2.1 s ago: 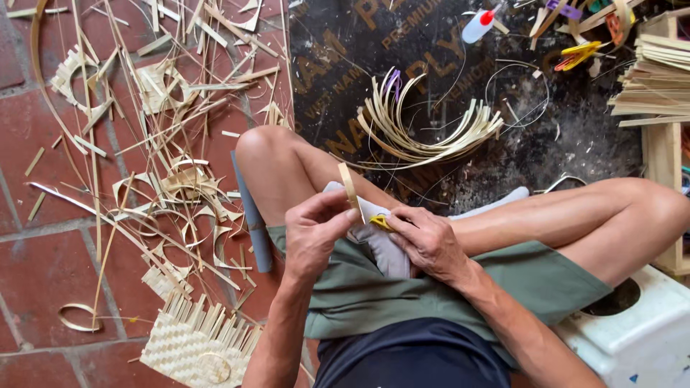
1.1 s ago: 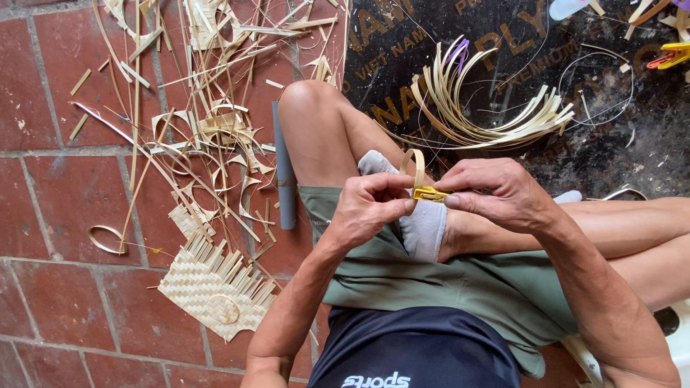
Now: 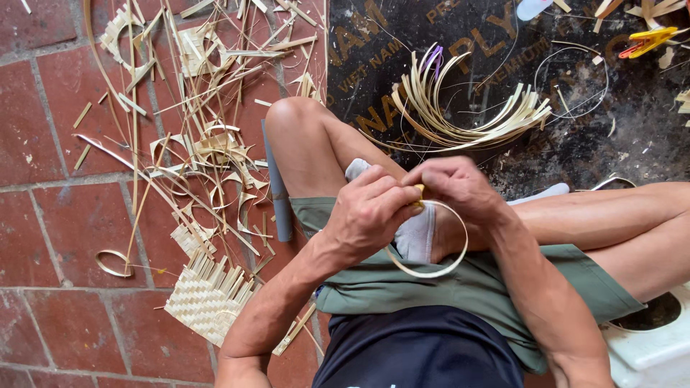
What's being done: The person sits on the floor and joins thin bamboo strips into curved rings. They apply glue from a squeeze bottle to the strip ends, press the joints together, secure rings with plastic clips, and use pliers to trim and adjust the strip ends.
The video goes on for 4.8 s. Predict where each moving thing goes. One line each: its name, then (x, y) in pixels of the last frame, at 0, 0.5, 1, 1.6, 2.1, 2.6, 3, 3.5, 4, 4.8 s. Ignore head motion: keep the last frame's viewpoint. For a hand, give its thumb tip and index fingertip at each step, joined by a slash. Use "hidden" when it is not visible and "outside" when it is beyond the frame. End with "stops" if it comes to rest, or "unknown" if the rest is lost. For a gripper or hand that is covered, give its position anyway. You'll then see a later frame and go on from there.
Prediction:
bamboo strip ring: (426, 239) (412, 219) (408, 203) (407, 187) outside outside outside stops
yellow plastic clip: (417, 194) (398, 174) (396, 157) (411, 138) outside outside outside outside outside hidden
thin curved bamboo strip: hidden hidden hidden hidden hidden hidden hidden hidden (415, 150) (488, 183)
left hand: (417, 210)/(414, 197) (404, 193)/(402, 188) (403, 173)/(403, 157) (406, 159)/(398, 144) (370, 91)/(358, 66) (382, 101)/(377, 81) (385, 108)/(381, 88) (377, 95)/(376, 92) (358, 123)/(363, 119) (206, 143)/(168, 128)
right hand: (426, 174)/(413, 186) (425, 187)/(434, 198) (416, 168)/(426, 175) (426, 160)/(426, 126) outside outside outside (480, 137)/(482, 141) (462, 145)/(464, 144) (490, 186)/(495, 177)

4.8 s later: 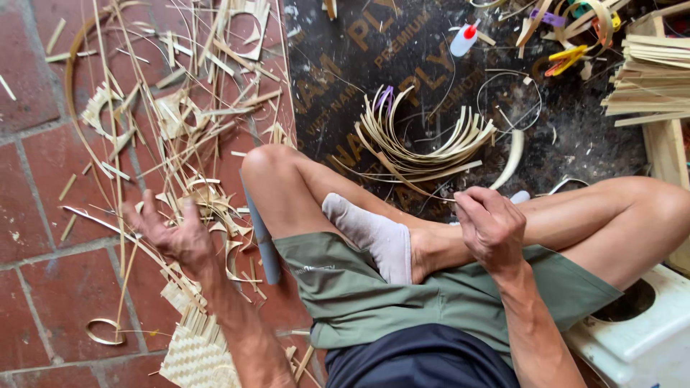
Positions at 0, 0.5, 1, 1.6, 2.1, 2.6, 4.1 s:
thin curved bamboo strip: (453, 200) (387, 228) (375, 234) (383, 235) (384, 234) (392, 231) (359, 206)
left hand: (187, 199)/(149, 190) (297, 208)/(302, 198) (320, 233)/(324, 228) (372, 246)/(375, 240) (374, 246)/(375, 242) (377, 254)/(376, 252) (372, 228)/(371, 215)
right hand: (455, 203)/(457, 195) (393, 232)/(389, 219) (434, 191)/(423, 194) (395, 235)/(398, 234) (391, 234)/(394, 233) (394, 248)/(396, 242) (454, 43)/(473, 6)

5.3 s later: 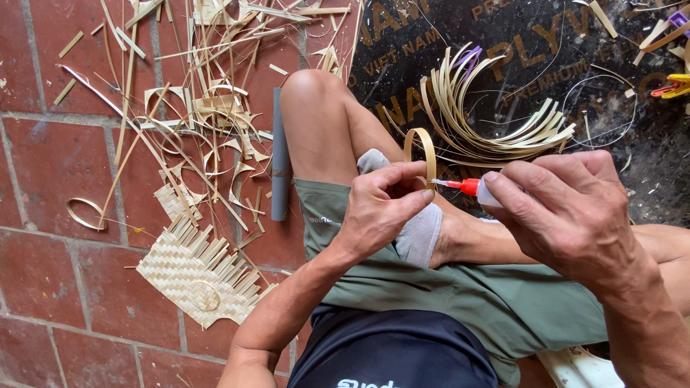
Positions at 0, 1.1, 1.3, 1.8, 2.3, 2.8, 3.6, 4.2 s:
thin curved bamboo strip: (420, 157) (432, 165) (431, 163) (401, 146) (424, 120) (445, 120) (439, 119) (403, 115)
glue bottle with red cap: (488, 190) (567, 95) (582, 44) (581, 38) (550, 59) (514, 122) (559, 84) (583, 27)
left hand: (428, 194)/(427, 168) (431, 190)/(433, 166) (428, 186)/(433, 166) (402, 170)/(406, 152) (430, 142)/(431, 121) (453, 144)/(454, 120) (444, 139)/(445, 117) (408, 137)/(410, 116)
right hand: (489, 200)/(490, 176) (556, 106)/(571, 84) (572, 60)/(595, 37) (575, 65)/(615, 32) (531, 67)/(557, 40) (513, 133)/(514, 105) (535, 99)/(562, 77) (579, 60)/(588, 54)

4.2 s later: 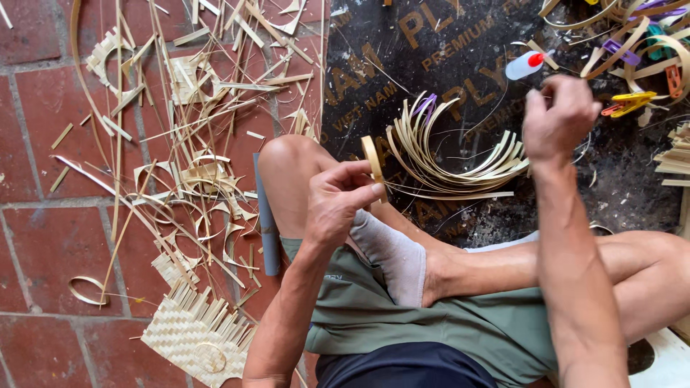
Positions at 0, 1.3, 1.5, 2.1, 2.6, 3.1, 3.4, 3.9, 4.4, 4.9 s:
thin curved bamboo strip: (373, 167) (376, 187) (370, 186) (397, 210) (402, 219) (421, 292) (411, 272) (401, 267) (395, 247) (399, 213)
purple plastic clip: (426, 107) (457, 45) (457, 60) (413, 238) (416, 235) (435, 258) (401, 234) (389, 228) (383, 207) (382, 176)
left hand: (381, 187)/(380, 167) (379, 206)/(380, 188) (373, 208)/(375, 190) (399, 237)/(402, 214) (403, 242)/(409, 223) (427, 269)/(436, 249) (396, 248)/(404, 232) (392, 238)/(389, 240) (388, 219)/(388, 211) (384, 188)/(376, 179)
right hand: (530, 90)/(536, 84) (448, 64)/(459, 49) (459, 69)/(461, 53) (437, 233)/(425, 223) (440, 227)/(429, 214) (440, 226)/(427, 238) (429, 226)/(424, 221) (407, 237)/(420, 247) (401, 214)/(411, 221) (418, 173)/(421, 150)

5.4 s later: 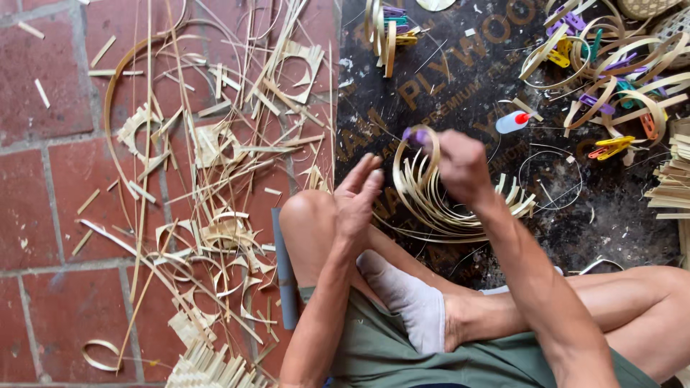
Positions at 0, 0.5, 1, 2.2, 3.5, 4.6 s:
thin curved bamboo strip: (418, 160) (396, 64) (395, 64) (395, 64) (395, 64) hidden
purple plastic clip: (415, 136) (409, 47) (408, 47) (408, 47) hidden hidden
thin curved bamboo strip: hidden hidden hidden (418, 218) (474, 272) (422, 310)
left hand: (376, 176)/(368, 157) (389, 183)/(389, 171) (389, 181)/(394, 186) (364, 180)/(369, 185) (378, 253)/(395, 245) (412, 321)/(413, 313)
right hand: (425, 144)/(424, 142) (413, 52)/(412, 46) (435, 137)/(431, 127) (445, 214)/(452, 215) (567, 262)/(545, 254) (431, 314)/(435, 313)

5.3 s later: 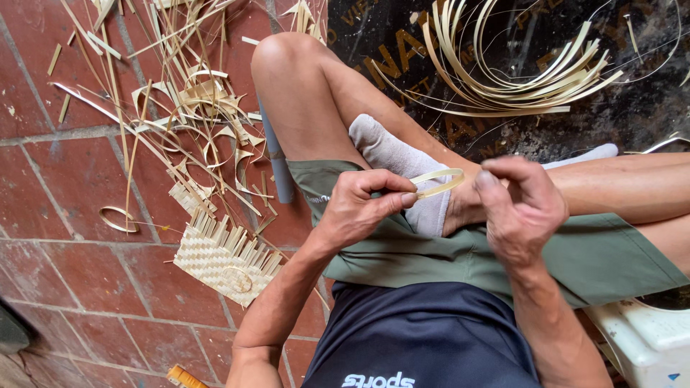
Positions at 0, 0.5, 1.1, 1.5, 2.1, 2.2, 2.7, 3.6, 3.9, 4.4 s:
glue bottle with red cap: outside outside outside outside outside outside outside (519, 156) (517, 161) (523, 158)
thin curved bamboo strip: (437, 182) (443, 180) (440, 178) (427, 174) (424, 176) (424, 182) (422, 156) (442, 132) (446, 132) (450, 132)
left hand: (412, 196)/(413, 191) (433, 213)/(425, 193) (426, 213)/(427, 196) (417, 217)/(416, 195) (418, 215)/(418, 193) (422, 219)/(424, 202) (429, 181)/(430, 157) (454, 171)/(451, 140) (455, 174)/(454, 143) (455, 175)/(456, 144)
right hand: (472, 175)/(477, 170) (453, 192)/(474, 189) (450, 191)/(471, 185) (425, 201)/(437, 197) (439, 189)/(441, 166) (526, 102)/(529, 90) outside (519, 167)/(522, 131) (532, 168)/(523, 137) (530, 169)/(538, 136)

